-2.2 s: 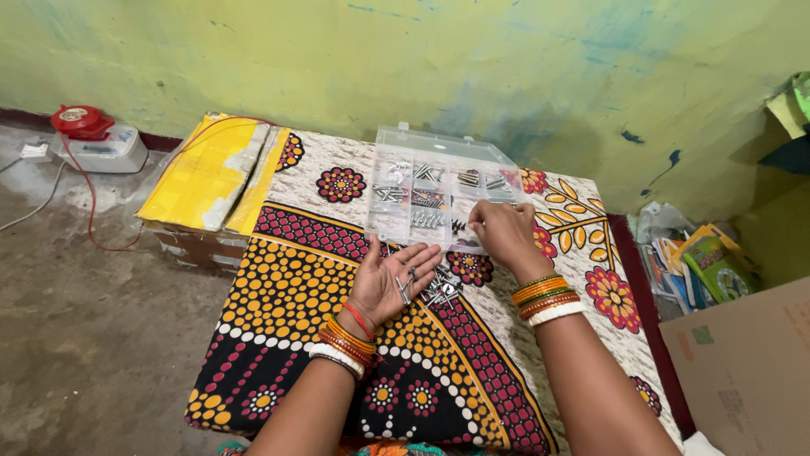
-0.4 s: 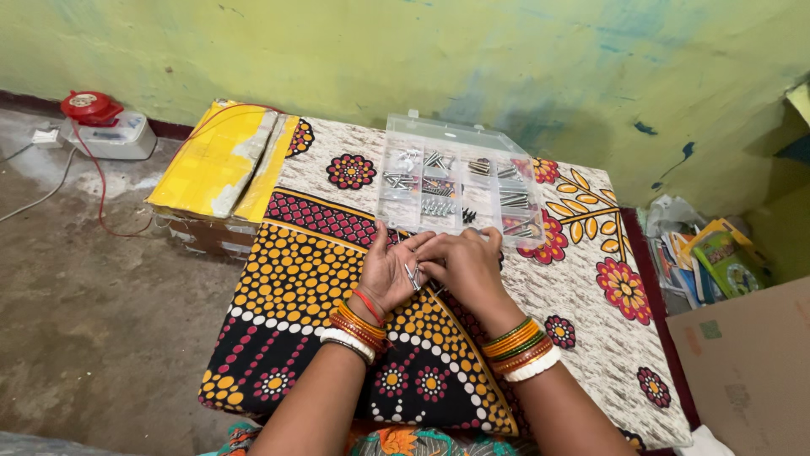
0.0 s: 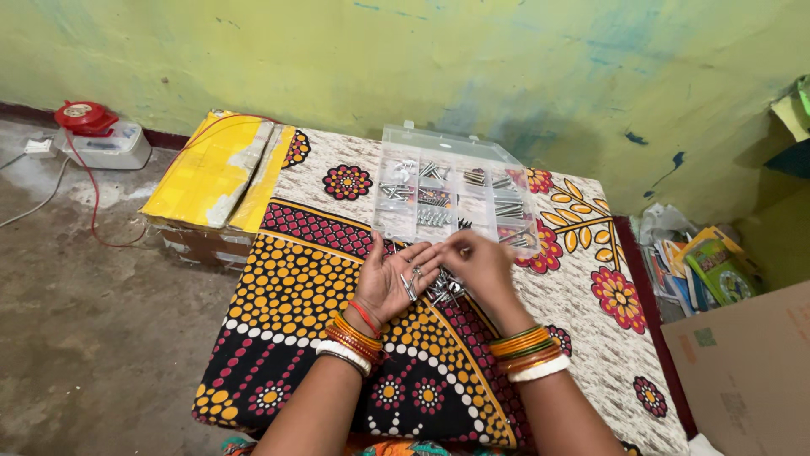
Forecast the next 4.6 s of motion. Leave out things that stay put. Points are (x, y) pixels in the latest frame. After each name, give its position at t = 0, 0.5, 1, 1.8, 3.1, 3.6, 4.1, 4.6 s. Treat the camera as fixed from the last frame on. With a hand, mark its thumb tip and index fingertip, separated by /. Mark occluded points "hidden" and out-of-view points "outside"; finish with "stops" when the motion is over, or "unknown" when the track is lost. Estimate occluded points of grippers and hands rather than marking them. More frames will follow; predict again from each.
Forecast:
right hand: (443, 254)/(443, 249) (478, 229)/(478, 227) (471, 232)/(471, 229) (482, 223)/(482, 218) (449, 244)/(443, 235) (416, 279)/(413, 272) (453, 215)/(450, 210) (444, 233)/(437, 225)

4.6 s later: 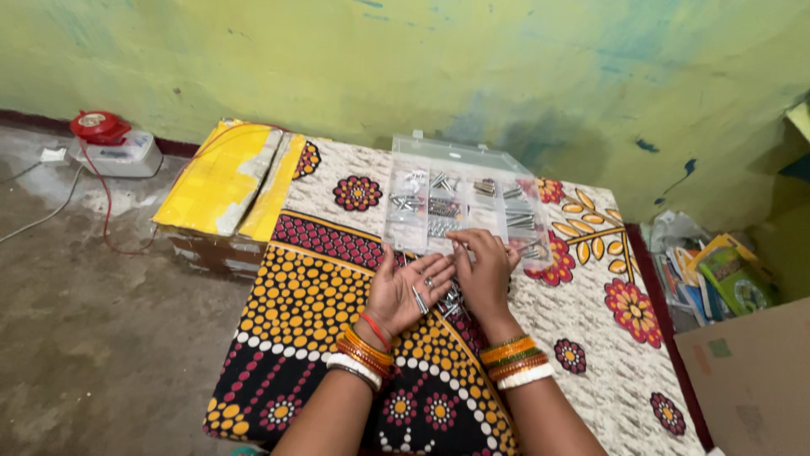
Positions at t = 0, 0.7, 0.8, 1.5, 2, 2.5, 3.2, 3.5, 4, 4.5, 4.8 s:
right hand: (457, 245)/(449, 236) (439, 285)/(438, 271) (440, 284)/(439, 274) (438, 289)/(438, 281) (451, 258)/(450, 255) (459, 204)/(461, 201) (424, 309)/(426, 289) (422, 311)/(425, 294) (463, 247)/(463, 241) (457, 201)/(460, 196) (460, 239)/(457, 232)

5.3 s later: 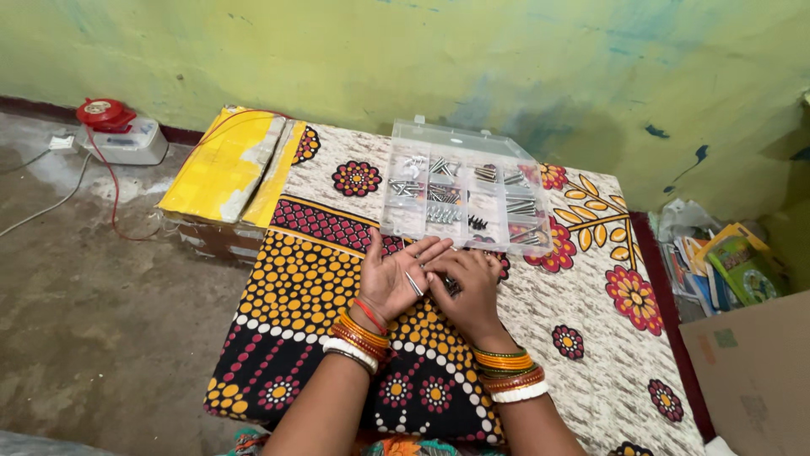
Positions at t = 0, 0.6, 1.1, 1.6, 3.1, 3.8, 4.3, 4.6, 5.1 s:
long silver screw: (414, 284) (413, 286) (415, 288) (414, 292) (415, 291) (419, 293) stops
left hand: (368, 227)/(441, 237) (372, 226)/(442, 238) (377, 227)/(445, 243) (376, 231)/(440, 243) (378, 229)/(442, 241) (392, 230)/(447, 240) (402, 230)/(451, 238) (398, 230)/(451, 239) (396, 236)/(449, 246)
right hand: (431, 277)/(430, 269) (427, 278)/(426, 269) (426, 279)/(429, 272) (447, 267)/(448, 261) (430, 276)/(424, 261) (433, 274)/(433, 262) stops

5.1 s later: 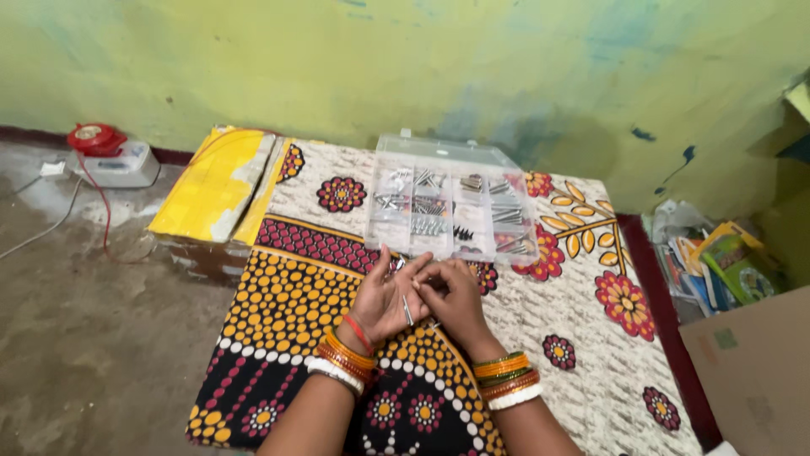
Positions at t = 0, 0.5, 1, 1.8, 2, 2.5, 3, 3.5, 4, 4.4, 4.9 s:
long silver screw: (408, 312) (402, 306) (400, 304) (403, 299) (402, 298) (394, 295) (420, 229) (442, 175) hidden hidden hidden
short silver screw: hidden (436, 265) (448, 244) hidden hidden hidden hidden hidden hidden hidden hidden
left hand: (381, 249)/(435, 257) (369, 244)/(433, 261) (363, 246)/(426, 258) (358, 243)/(427, 254) (356, 238)/(431, 249) (350, 246)/(423, 254) (359, 248)/(429, 253) stops
right hand: (421, 285)/(422, 279) (446, 264)/(441, 257) (448, 254)/(451, 242) (416, 243)/(412, 233) (409, 293)/(410, 282) (403, 305)/(405, 295) (420, 250)/(417, 245) (445, 178)/(443, 171) (402, 289)/(406, 277) (404, 289)/(408, 285) (478, 215)/(479, 213)

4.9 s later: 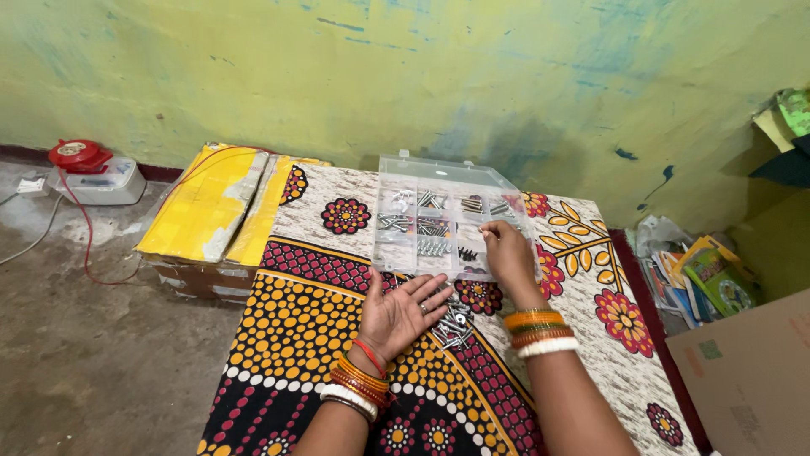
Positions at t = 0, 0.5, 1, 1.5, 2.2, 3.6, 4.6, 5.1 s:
pile of silver screws and washers: (453, 327) (453, 327) (453, 327) (453, 327) (453, 327) (433, 304) stops
left hand: (369, 267)/(435, 274) (368, 267)/(434, 275) (370, 266)/(436, 275) (370, 266)/(437, 274) (371, 267)/(437, 275) (411, 294)/(388, 271) (427, 294)/(414, 270) (457, 328)/(402, 272)
right hand: (485, 231)/(485, 229) (493, 235)/(489, 229) (478, 253)/(460, 241) (467, 248)/(461, 240) (451, 220)/(441, 210) (447, 285)/(445, 277) (444, 296)/(439, 277) (452, 285)/(445, 280)

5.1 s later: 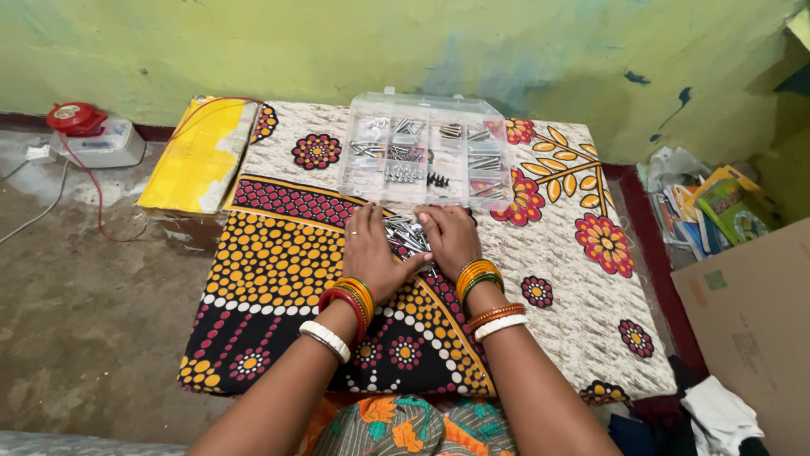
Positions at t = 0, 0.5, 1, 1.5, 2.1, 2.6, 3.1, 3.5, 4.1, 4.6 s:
pile of silver screws and washers: (408, 237) (430, 246) (425, 220) (415, 227) (399, 232) (392, 224) (407, 239) stops
handful of silver bolts: hidden hidden hidden hidden hidden hidden (418, 208) (432, 221) (413, 231) (382, 221)
left hand: (429, 255)/(374, 205) (447, 276)/(425, 210) (427, 230)/(423, 218) (402, 211)/(403, 199) (377, 201)/(388, 192) (381, 202)/(390, 193) (381, 203)/(389, 194) (388, 218)/(394, 205) (381, 216)/(406, 204) (361, 208)/(383, 189)
right hand: (423, 213)/(418, 211) (444, 201)/(433, 206) (447, 200)/(437, 209) (435, 210)/(430, 210) (397, 259)/(403, 210) (396, 239)/(404, 222) (418, 210)/(424, 211) (439, 207)/(429, 209) (422, 218)/(409, 193) (450, 234)/(435, 214)

